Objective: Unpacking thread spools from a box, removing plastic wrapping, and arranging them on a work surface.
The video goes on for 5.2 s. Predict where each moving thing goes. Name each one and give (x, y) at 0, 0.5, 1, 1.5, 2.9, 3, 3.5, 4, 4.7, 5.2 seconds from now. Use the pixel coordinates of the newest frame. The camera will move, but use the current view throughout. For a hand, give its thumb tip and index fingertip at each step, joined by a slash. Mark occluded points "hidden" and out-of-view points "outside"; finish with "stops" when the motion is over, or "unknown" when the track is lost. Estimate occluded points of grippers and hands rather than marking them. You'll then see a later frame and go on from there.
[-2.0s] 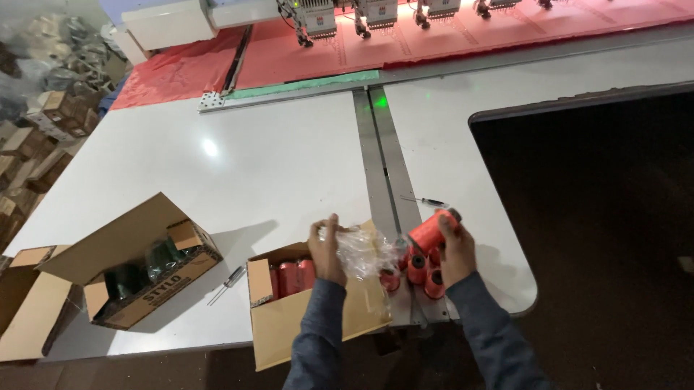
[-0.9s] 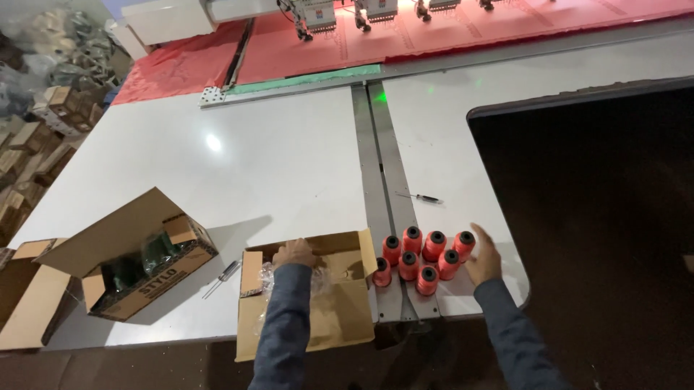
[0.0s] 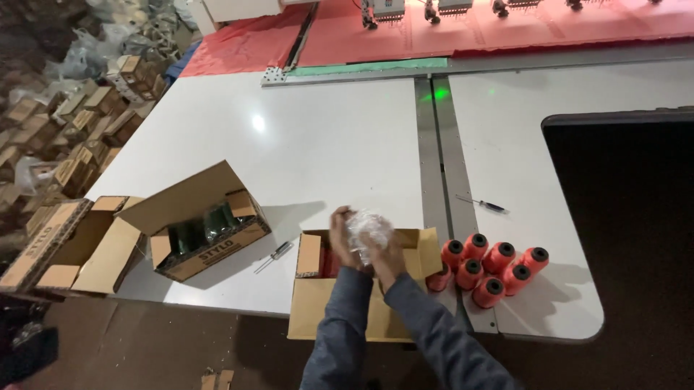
red thread spool: (353, 260) (353, 260) (353, 260) (353, 260) (375, 234) (385, 231) (407, 232) (409, 226) (417, 232) (416, 238)
crumpled clear plastic wrap: (367, 233) (422, 236) (414, 228) (410, 232) (418, 246) (414, 247) (436, 242) (434, 238) (440, 240) (443, 242)
left hand: (349, 212)/(357, 205) (411, 255)/(415, 221) (396, 250)/(403, 236) (402, 256)/(397, 244) (376, 228)/(367, 234) (389, 228)/(381, 232) (397, 221)/(404, 219) (393, 226)/(395, 212) (410, 226)/(408, 214) (402, 219)/(405, 222)
right hand: (368, 237)/(379, 219) (421, 222)/(436, 220) (400, 203)/(417, 215) (401, 229)/(417, 225) (405, 230)/(420, 235) (393, 219)/(416, 223) (398, 230)/(422, 226) (408, 243)/(424, 230) (405, 240)/(423, 223) (403, 241)/(416, 226)

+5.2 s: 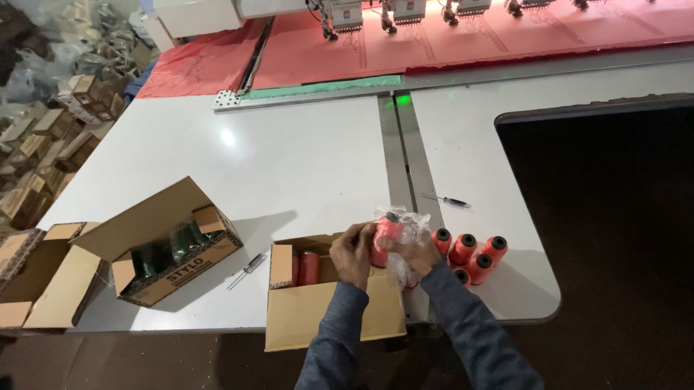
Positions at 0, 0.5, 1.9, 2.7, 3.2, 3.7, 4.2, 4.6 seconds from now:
red thread spool: (385, 238) (381, 239) (459, 244) (445, 223) (447, 224) stops
crumpled clear plastic wrap: (411, 241) (413, 242) (502, 215) (490, 217) (472, 219) (415, 230) (391, 219) (374, 249)
left hand: (371, 222)/(374, 225) (360, 225)/(346, 220) (473, 255)/(451, 228) (447, 235)/(444, 217) (481, 202)/(488, 180) (401, 231)/(404, 202) (378, 221)/(372, 191) (330, 255)/(320, 256)
right hand: (372, 242)/(384, 227) (390, 242)/(404, 238) (501, 203)/(504, 201) (487, 213)/(493, 207) (460, 216)/(464, 198) (403, 199)/(401, 210) (352, 212)/(366, 200) (366, 237)/(366, 226)

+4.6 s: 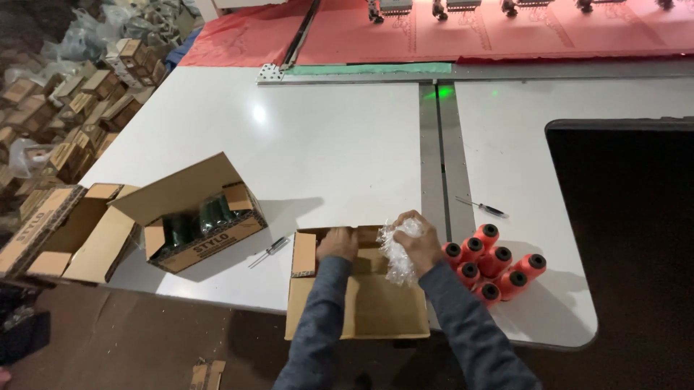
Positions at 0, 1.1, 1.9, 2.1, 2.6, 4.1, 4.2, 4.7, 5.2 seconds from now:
red thread spool: (337, 250) (365, 218) (397, 227) (399, 225) (412, 221) (438, 227) (439, 227) (432, 217) (444, 222)
crumpled clear plastic wrap: (398, 249) (391, 254) (423, 254) (420, 252) (424, 250) (446, 261) (448, 260) (466, 237) (513, 241)
left hand: (350, 247)/(340, 247) (379, 209)/(374, 211) (383, 208)/(389, 210) (383, 209)/(375, 201) (398, 213)/(403, 212) (430, 227)/(428, 217) (437, 246)/(426, 217) (426, 208)/(428, 204) (441, 227)/(445, 208)
right hand: (391, 236)/(393, 224) (377, 246)/(377, 243) (397, 234)/(405, 218) (400, 226)/(411, 218) (397, 230)/(416, 219) (433, 238)/(435, 234) (434, 242)/(438, 236) (481, 222)/(478, 218) (521, 228)/(521, 228)

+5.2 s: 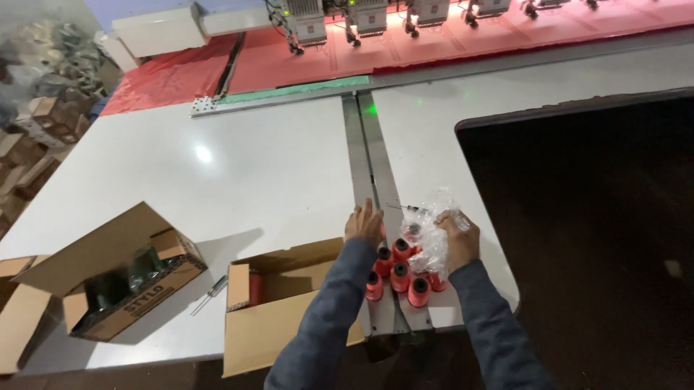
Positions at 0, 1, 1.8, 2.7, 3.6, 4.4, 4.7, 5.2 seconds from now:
red thread spool: (256, 289) (256, 289) (255, 282) (284, 260) (317, 258) (336, 261) (336, 261) (344, 256)
crumpled clear plastic wrap: (433, 235) (367, 243) (328, 273) (334, 272) (343, 280) (359, 282) (360, 287) (368, 278)
left hand: (378, 234)/(379, 216) (354, 232)/(354, 227) (283, 284)/(260, 268) (312, 248)/(296, 252) (310, 239)/(316, 249) (330, 236)/(331, 246) (333, 233)/(334, 243) (332, 235)/(331, 239)
right hand: (437, 222)/(437, 222) (355, 219)/(356, 204) (321, 254)/(327, 242) (325, 250)/(340, 243) (319, 265)/(332, 255) (332, 262)/(343, 247) (330, 265)/(343, 248) (348, 276)/(348, 247)

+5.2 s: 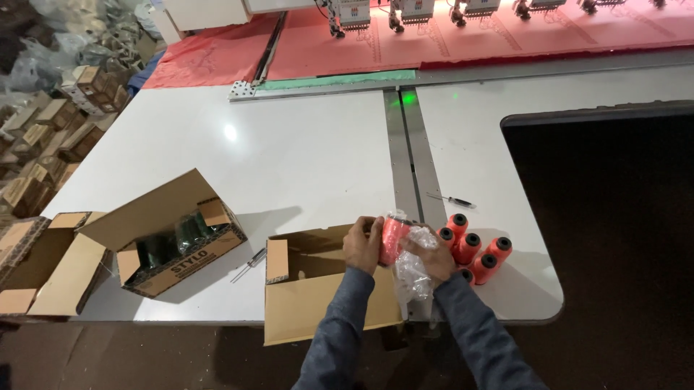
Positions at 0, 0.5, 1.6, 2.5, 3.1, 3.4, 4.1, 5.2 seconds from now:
red thread spool: (391, 239) (396, 237) (387, 217) (413, 228) (419, 234) hidden hidden hidden
crumpled clear plastic wrap: (414, 263) (417, 262) (447, 240) (482, 231) (492, 221) (458, 224) (462, 246) (426, 213)
left hand: (382, 217)/(378, 222) (380, 220)/(386, 227) (395, 207)/(385, 207) (426, 235)/(428, 222) (463, 247)/(462, 256) (451, 236)/(442, 244) (422, 202)/(428, 218) (419, 232)/(415, 241)
right hand: (395, 259)/(395, 231) (394, 236)/(404, 235) (452, 226)/(455, 225) (497, 207)/(503, 205) (506, 194)/(507, 187) (461, 206)/(461, 198) (441, 229)/(449, 222) (426, 207)/(419, 187)

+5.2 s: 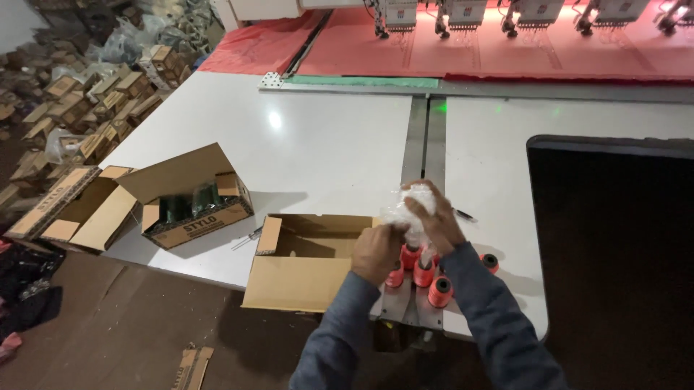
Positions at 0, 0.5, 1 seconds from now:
crumpled clear plastic wrap: (410, 214) (404, 215) (381, 212)
left hand: (405, 232)/(400, 241) (384, 236)/(385, 243) (381, 256)/(381, 257)
right hand: (402, 205)/(404, 187) (394, 225)/(404, 200) (361, 215)/(368, 199)

